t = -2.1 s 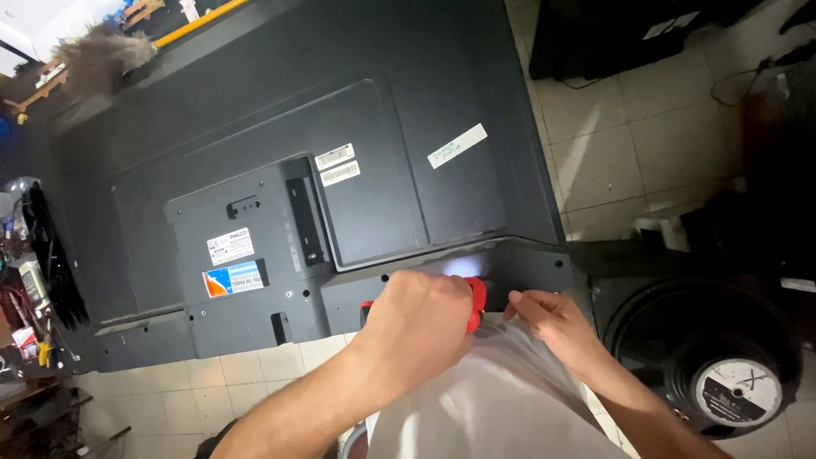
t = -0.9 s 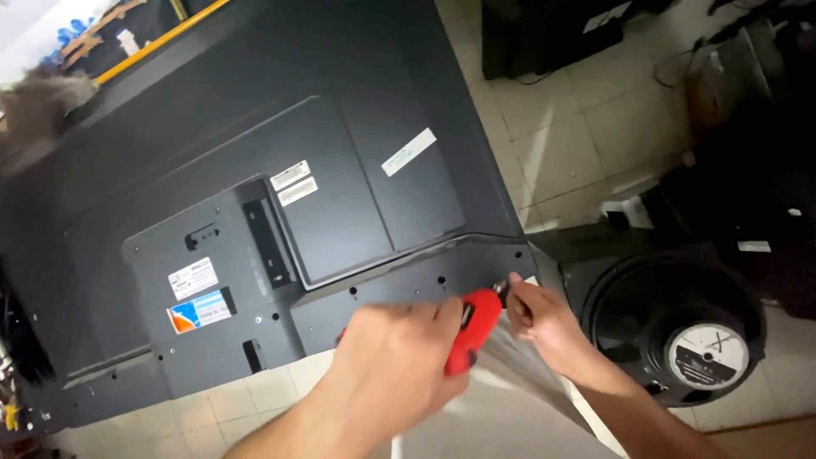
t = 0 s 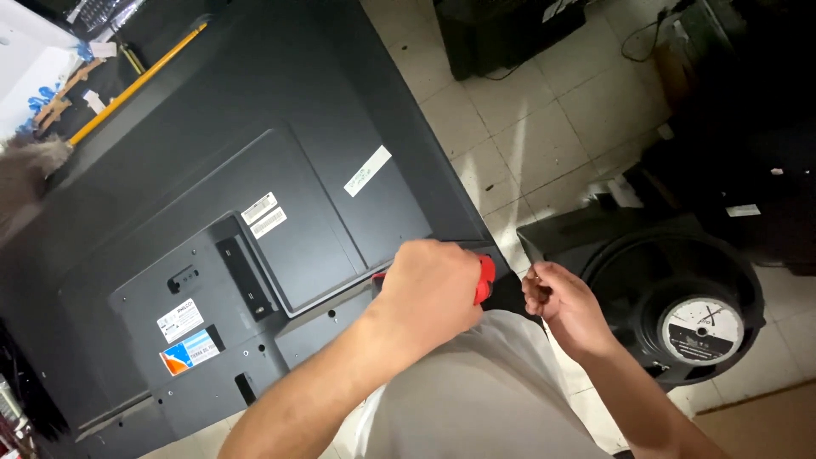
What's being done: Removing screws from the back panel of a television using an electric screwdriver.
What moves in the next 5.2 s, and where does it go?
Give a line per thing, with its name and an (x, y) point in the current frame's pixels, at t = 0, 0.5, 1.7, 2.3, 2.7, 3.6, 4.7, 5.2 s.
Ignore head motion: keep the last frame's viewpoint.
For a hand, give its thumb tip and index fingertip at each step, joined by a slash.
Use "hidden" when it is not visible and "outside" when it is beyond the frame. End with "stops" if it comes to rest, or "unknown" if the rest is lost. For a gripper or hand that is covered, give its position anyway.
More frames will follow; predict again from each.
red electric screwdriver: (482, 278) (418, 279) (409, 284) (404, 284) (476, 284) (476, 291) outside outside
left hand: (461, 290)/(450, 296) (470, 289)/(472, 313) (477, 275)/(469, 310) (465, 276)/(462, 312) (461, 278)/(458, 307) (458, 312)/(445, 307) outside outside
right hand: (538, 266)/(529, 275) (535, 264)/(527, 271) (529, 257)/(522, 275) (523, 256)/(511, 266) (521, 257)/(509, 255) (515, 257)/(502, 254) (402, 260)/(409, 296) (235, 345)/(232, 393)

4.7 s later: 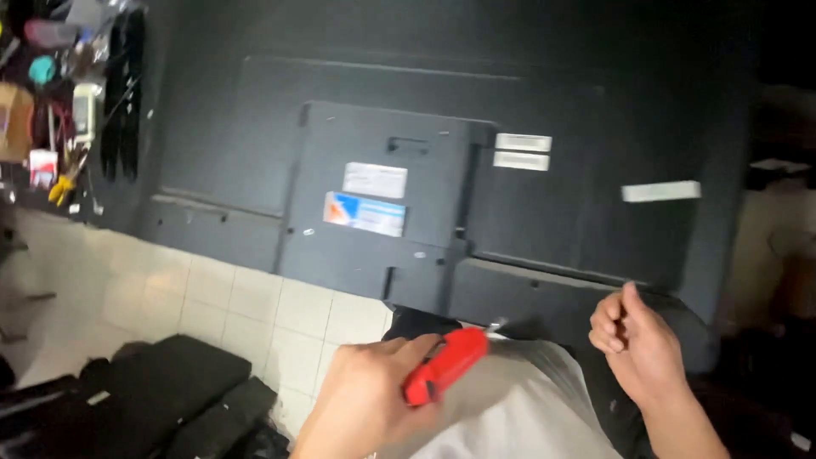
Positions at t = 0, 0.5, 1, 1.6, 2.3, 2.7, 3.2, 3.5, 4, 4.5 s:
red electric screwdriver: (444, 365) (167, 329) (157, 266) (195, 229) (128, 219) (123, 228) (117, 230) (116, 230) (113, 229) (184, 224)
left hand: (425, 396)/(434, 364) (157, 351)/(161, 317) (147, 289)/(147, 258) (176, 248)/(173, 241) (157, 239)/(160, 247) (169, 236)/(170, 246) (165, 238)/(167, 240) (161, 239)/(166, 241) (167, 238)/(169, 239) (170, 238)/(162, 237)
right hand: (630, 283)/(614, 317) (420, 236)/(395, 277) (326, 207)/(313, 236) (327, 189)/(313, 216) (306, 244)/(284, 271) (312, 201)/(296, 231) (297, 199)/(285, 230) (295, 195)/(281, 223) (295, 196)/(283, 225) (297, 202)/(286, 230)

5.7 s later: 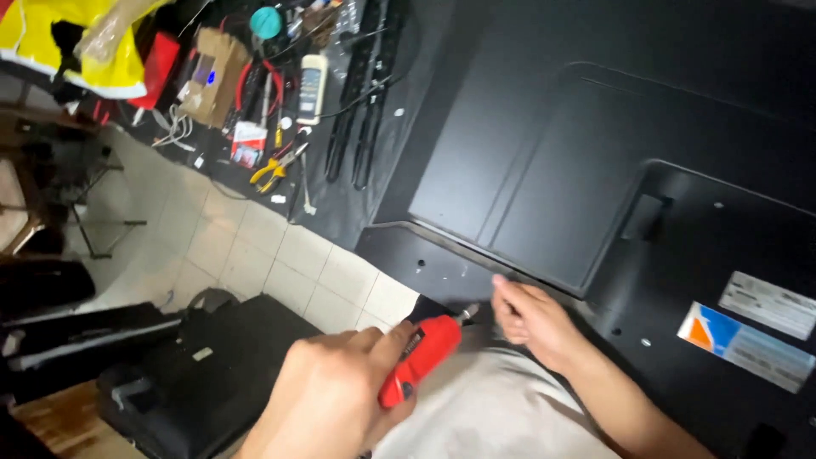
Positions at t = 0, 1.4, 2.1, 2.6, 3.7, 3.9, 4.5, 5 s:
red electric screwdriver: (420, 360) (401, 285) (407, 280) (408, 280) (407, 281) (407, 282) (386, 291) (358, 324)
handful of small black screws: hidden hidden (552, 297) (546, 296) (564, 317) (555, 310) (545, 312) (520, 298)
left hand: (404, 389)/(406, 329) (374, 299)/(383, 294) (384, 292)/(388, 294) (385, 291)/(388, 293) (382, 291)/(387, 293) (383, 291)/(387, 294) (365, 304)/(362, 292) (330, 356)/(342, 291)
right hand: (497, 279)/(505, 311) (559, 263)/(541, 295) (560, 265)/(542, 299) (553, 266)/(536, 282) (576, 272)/(560, 267) (574, 265)/(546, 259) (554, 260)/(532, 284) (421, 255)/(432, 286)

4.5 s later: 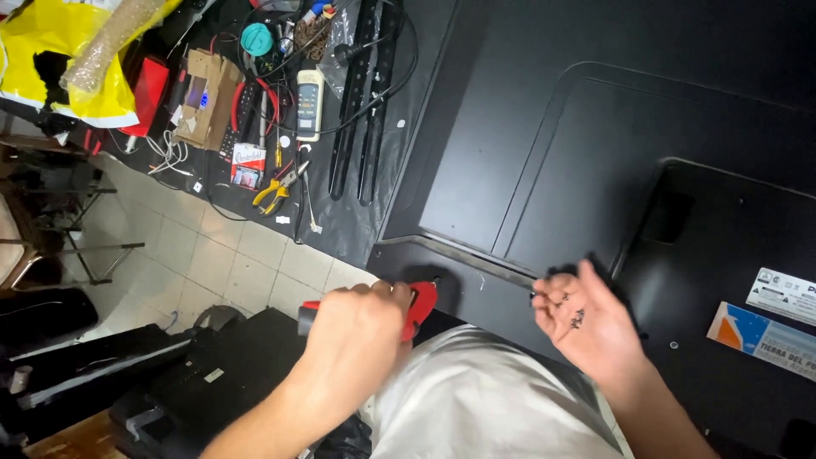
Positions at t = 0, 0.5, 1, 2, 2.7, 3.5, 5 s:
red electric screwdriver: (413, 310) (391, 351) (348, 281) (350, 276) (356, 269) (353, 270) (349, 269)
handful of small black screws: (576, 319) (549, 306) (522, 293) (521, 297) (524, 299) stops
left hand: (392, 326)/(388, 313) (364, 385)/(372, 318) (339, 306)/(330, 285) (341, 295)/(331, 283) (341, 288)/(332, 278) (343, 290)/(332, 279) (336, 289)/(326, 282)
right hand: (581, 264)/(560, 290) (443, 268)/(457, 299) (514, 244)/(517, 285) (516, 244)/(516, 286) (521, 246)/(520, 288) stops

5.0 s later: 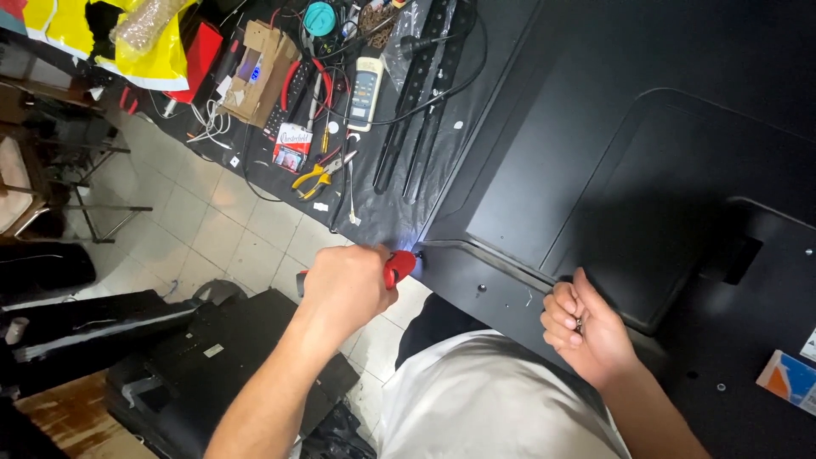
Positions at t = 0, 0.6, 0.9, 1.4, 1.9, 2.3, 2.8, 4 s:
red electric screwdriver: (395, 268) (403, 314) (373, 301) (344, 176) (360, 179) (351, 174) (357, 178) (361, 180)
teal plastic cap: (319, 18) (319, 18) (319, 18) (319, 18) (311, 25) (317, 16) outside outside
handful of small black screws: (579, 326) hidden hidden hidden hidden hidden hidden outside
left hand: (380, 287)/(371, 278) (387, 337)/(384, 311) (356, 318)/(371, 277) (352, 204)/(336, 161) (363, 219)/(352, 171) (350, 213)/(341, 168) (353, 215)/(351, 177) (360, 218)/(353, 177)
right hand: (578, 271)/(577, 315) (494, 258)/(468, 301) (456, 232)/(467, 269) (446, 173)/(447, 203) outside/(299, 9) (304, 13)/(316, 19) (492, 11)/(504, 6) outside

